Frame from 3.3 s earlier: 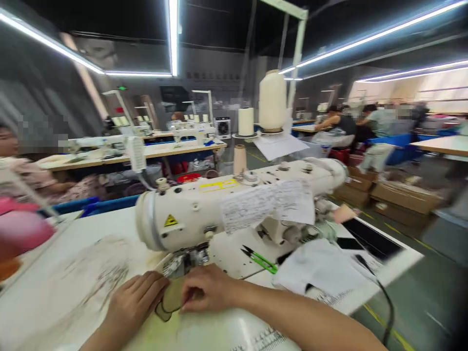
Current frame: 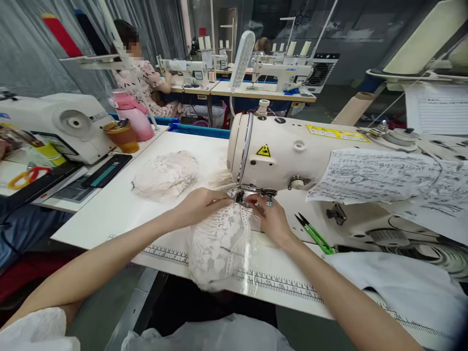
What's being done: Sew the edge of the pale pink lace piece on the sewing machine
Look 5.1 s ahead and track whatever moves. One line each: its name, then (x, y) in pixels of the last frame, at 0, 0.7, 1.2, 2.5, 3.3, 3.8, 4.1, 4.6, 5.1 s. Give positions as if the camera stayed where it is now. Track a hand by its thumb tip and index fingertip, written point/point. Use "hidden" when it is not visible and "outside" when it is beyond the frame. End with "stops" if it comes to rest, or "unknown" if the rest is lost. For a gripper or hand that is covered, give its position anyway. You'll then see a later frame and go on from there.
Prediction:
pale pink lace piece: (218, 244) (222, 219) (223, 214) (222, 215) (222, 216) (224, 216) (226, 205) (229, 200) (230, 201)
left hand: (230, 200)/(225, 207) (234, 218)/(241, 204) (236, 217)/(243, 203) (237, 215)/(242, 201) (238, 215)/(242, 203) (237, 215)/(242, 202) (236, 227)/(240, 218) (217, 214)/(218, 218) (231, 214)/(232, 221)
right hand: (254, 203)/(246, 200) (257, 206)/(247, 203) (254, 209)/(243, 202) (251, 209)/(245, 199) (253, 210)/(246, 197) (253, 210)/(247, 195) (252, 211)/(244, 211) (242, 226)/(240, 219) (245, 224)/(238, 215)

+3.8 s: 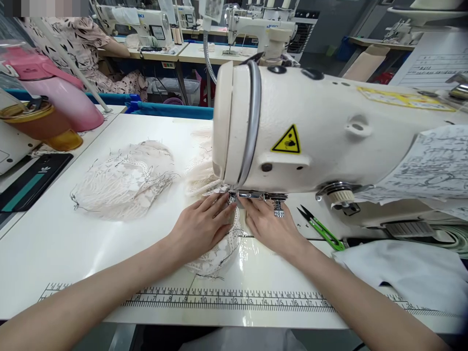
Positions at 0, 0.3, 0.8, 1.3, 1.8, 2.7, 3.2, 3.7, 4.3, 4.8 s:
pale pink lace piece: (216, 244) (217, 229) (219, 217) (221, 218) (223, 215) (225, 212) (225, 214) (220, 211) (222, 208) (223, 208)
left hand: (232, 224)/(236, 205) (234, 250)/(237, 232) (206, 238)/(208, 240) (224, 229)/(226, 236) (222, 228)/(228, 228) (230, 237)/(234, 222) (230, 236)/(235, 219) (210, 229)/(225, 216) (213, 224)/(224, 210) (221, 224)/(231, 206)
right hand: (250, 212)/(241, 194) (251, 218)/(240, 219) (240, 241)/(237, 231) (243, 234)/(233, 226) (241, 230)/(233, 230) (243, 226)/(235, 223) (242, 224)/(235, 222) (234, 227)/(225, 224) (236, 221)/(228, 218) (242, 218)/(231, 214)

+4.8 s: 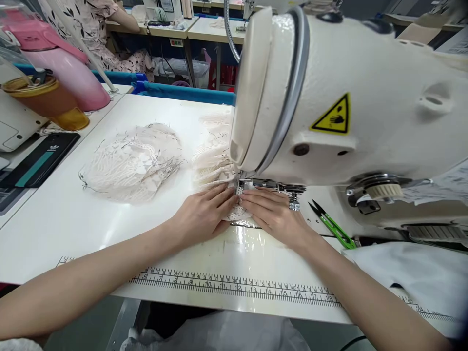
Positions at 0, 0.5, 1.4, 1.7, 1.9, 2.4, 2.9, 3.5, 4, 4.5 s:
pale pink lace piece: (231, 198) (231, 196) (228, 190) (228, 189) (227, 188) (225, 186) (225, 185) (225, 185) (225, 186) (224, 179)

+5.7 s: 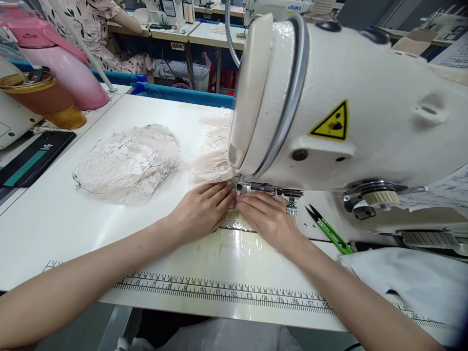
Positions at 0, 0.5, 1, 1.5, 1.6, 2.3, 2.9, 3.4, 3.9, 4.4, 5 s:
pale pink lace piece: (128, 164) (128, 164) (128, 164) (128, 164) (128, 164) (128, 164) (128, 164) (128, 164) (128, 164) (128, 164) (140, 159)
left hand: (229, 209)/(235, 195) (229, 209)/(237, 197) (230, 208)/(238, 195) (227, 209)/(236, 197) (227, 208)/(235, 195) (229, 208)/(234, 192) (229, 205)/(233, 189) (220, 187)/(221, 185) unknown
right hand: (246, 207)/(236, 207) (247, 203)/(240, 198) (247, 203)/(241, 197) (242, 210)/(238, 203) (240, 211)/(238, 202) (237, 210)/(237, 197) (244, 205)/(242, 198) (249, 198)/(250, 196) (250, 202)/(254, 195) (254, 197)/(252, 194) (252, 199)/(249, 194)

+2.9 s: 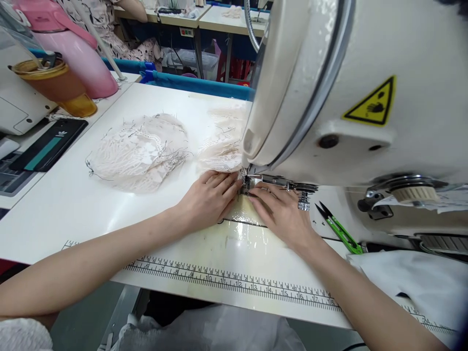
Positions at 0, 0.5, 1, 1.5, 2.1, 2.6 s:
pale pink lace piece: (139, 152) (139, 152) (139, 152) (139, 152) (148, 147) (123, 154)
left hand: (236, 196)/(241, 181) (228, 179)/(229, 177) unknown
right hand: (252, 197)/(250, 191) (258, 191)/(258, 189) (259, 195)/(263, 188) (262, 190)/(260, 188) (261, 191)/(257, 187) (261, 195)/(257, 189)

